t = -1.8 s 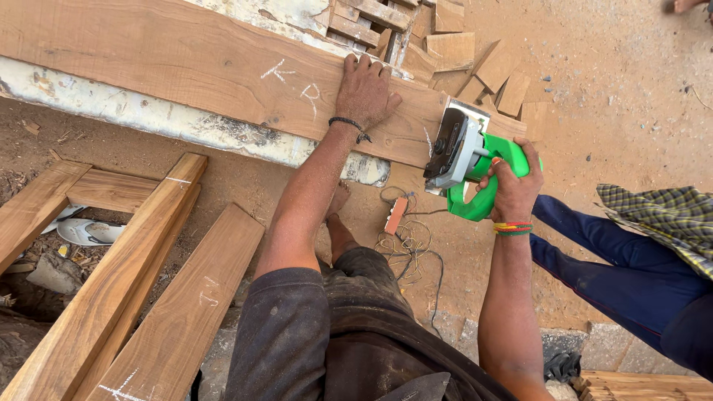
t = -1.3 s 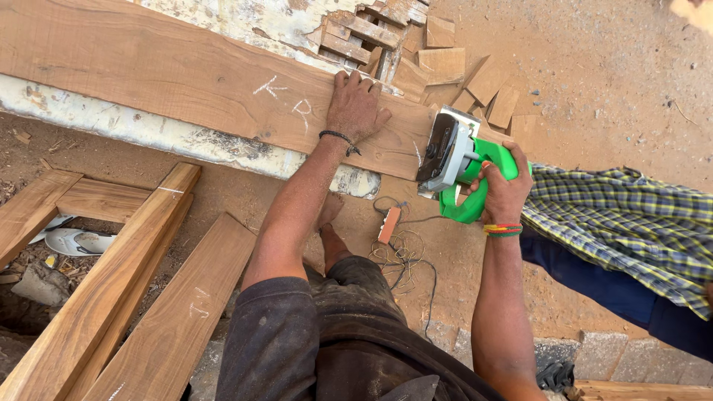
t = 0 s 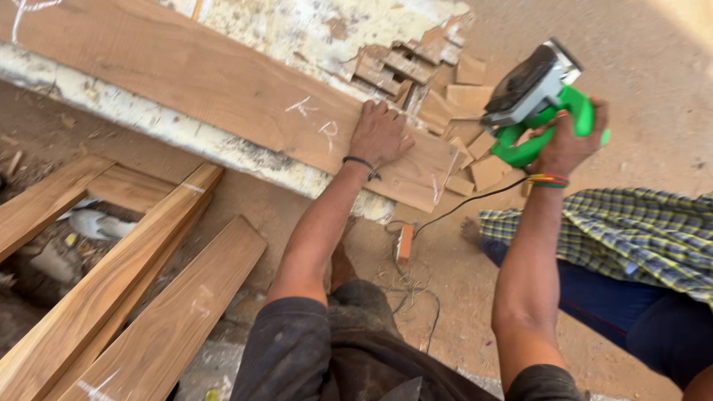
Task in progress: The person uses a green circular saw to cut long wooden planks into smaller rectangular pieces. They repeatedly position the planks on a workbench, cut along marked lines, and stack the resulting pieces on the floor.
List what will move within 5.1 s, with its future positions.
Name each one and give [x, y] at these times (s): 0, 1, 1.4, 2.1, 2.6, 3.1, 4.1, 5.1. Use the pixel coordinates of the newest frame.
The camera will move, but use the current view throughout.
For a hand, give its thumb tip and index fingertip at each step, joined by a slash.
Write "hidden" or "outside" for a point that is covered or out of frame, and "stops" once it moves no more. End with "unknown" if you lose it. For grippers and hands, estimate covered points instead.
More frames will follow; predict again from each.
green circular saw: [541, 109] [494, 267] [512, 293] [540, 255] [528, 232] [530, 231] [461, 299] [456, 306]
long wooden plank marked KR: [228, 89] [255, 96] [241, 91] [237, 118] [255, 154] [266, 144] [313, 149] [313, 145]
left hand: [412, 136]/[397, 122] [408, 132]/[391, 119] [411, 140]/[394, 122] [391, 188]/[373, 171] [345, 249]/[333, 248] [277, 287]/[262, 286] [75, 134]/[31, 130] [104, 40]/[44, 23]
right hand: [562, 112]/[589, 94] [520, 270]/[533, 264] [542, 296]/[558, 293] [565, 253]/[580, 244] [551, 223]/[561, 207] [553, 220]/[565, 205] [490, 298]/[506, 296] [485, 308]/[500, 307]

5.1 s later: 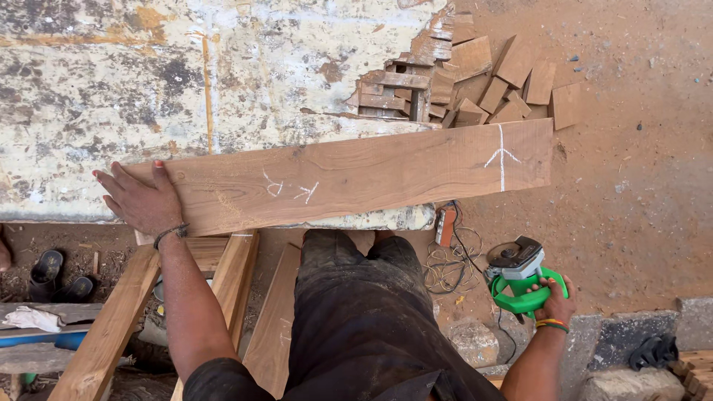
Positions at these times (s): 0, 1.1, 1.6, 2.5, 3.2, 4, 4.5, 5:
green circular saw: [521, 277] [535, 268] [525, 268] [541, 251] [556, 259] [550, 294] [531, 266] [534, 273]
long wooden plank marked KR: [345, 177] [354, 171] [368, 174] [364, 171] [337, 181] [322, 176] stops
left hand: [156, 163]/[108, 167] [329, 181]/[308, 156] [481, 134]/[453, 112] [489, 136]/[469, 114] [451, 158]/[428, 146] [453, 156]/[427, 136] [455, 160]/[423, 142] [455, 161]/[426, 143]
right hand: [551, 274]/[566, 267] [585, 269]/[568, 261] [550, 255]/[552, 253] [562, 249]/[569, 237] [589, 260]/[595, 247] [580, 303]/[590, 276] [542, 273]/[555, 251] [545, 275]/[557, 255]

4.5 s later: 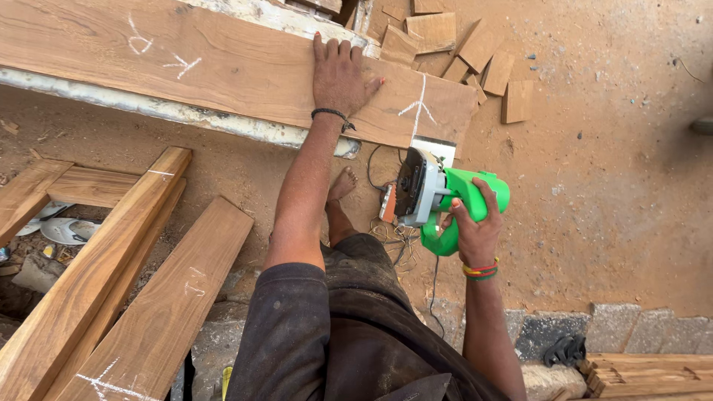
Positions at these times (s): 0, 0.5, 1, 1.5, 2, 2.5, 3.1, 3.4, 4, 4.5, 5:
green circular saw: [443, 197] [445, 204] [439, 201] [444, 193] [444, 175] [448, 155] [454, 134] [457, 126] [456, 101] [515, 22] [518, 153]
long wooden plank marked KR: [223, 62] [225, 70] [224, 70] [217, 69] [211, 63] [210, 61] [180, 48] [179, 47] [154, 45] [162, 52] [196, 37]
left hand: [382, 80]/[351, 55] [383, 82]/[354, 58] [379, 77]/[351, 54] [379, 75]/[352, 53] [378, 81]/[353, 54] [379, 83]/[352, 55] [378, 82]/[351, 58] [377, 82]/[351, 59] [377, 78]/[350, 62] [374, 76]/[350, 62] [363, 68]/[350, 60]
right hand: [453, 204]/[469, 182] [455, 207]/[471, 187] [449, 207]/[468, 184] [458, 194]/[472, 171] [464, 178]/[478, 154] [469, 159]/[483, 135] [472, 133]/[488, 108] [476, 122]/[489, 97] [482, 92]/[497, 68] [549, 25]/[574, 1] [544, 144]/[562, 133]

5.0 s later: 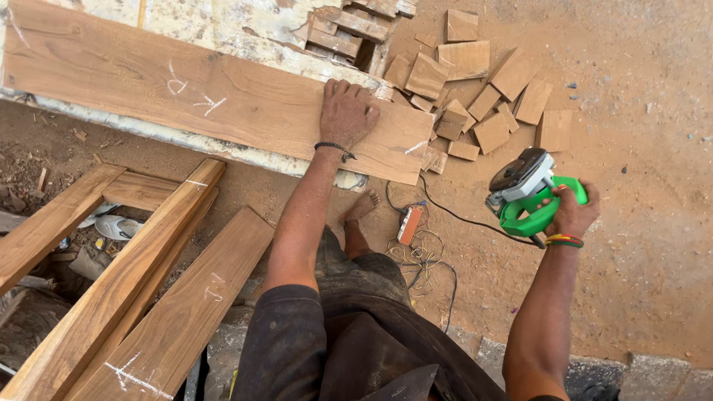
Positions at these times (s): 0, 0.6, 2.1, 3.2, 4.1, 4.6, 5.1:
green circular saw: [533, 195] [520, 266] outside [320, 4] outside outside outside
long wooden plank marked KR: [212, 98] [223, 106] [171, 100] [171, 100] [171, 100] [186, 117] [184, 208]
left hand: [374, 109]/[364, 100] [371, 111]/[362, 96] [418, 146]/[426, 139] outside/[329, 8] outside [318, 172]/[306, 170] [304, 261]/[300, 249]
right hand: [560, 189]/[581, 179] [546, 256]/[564, 251] outside outside [409, 27]/[407, 28] [335, 127]/[345, 100] [308, 205]/[317, 200]

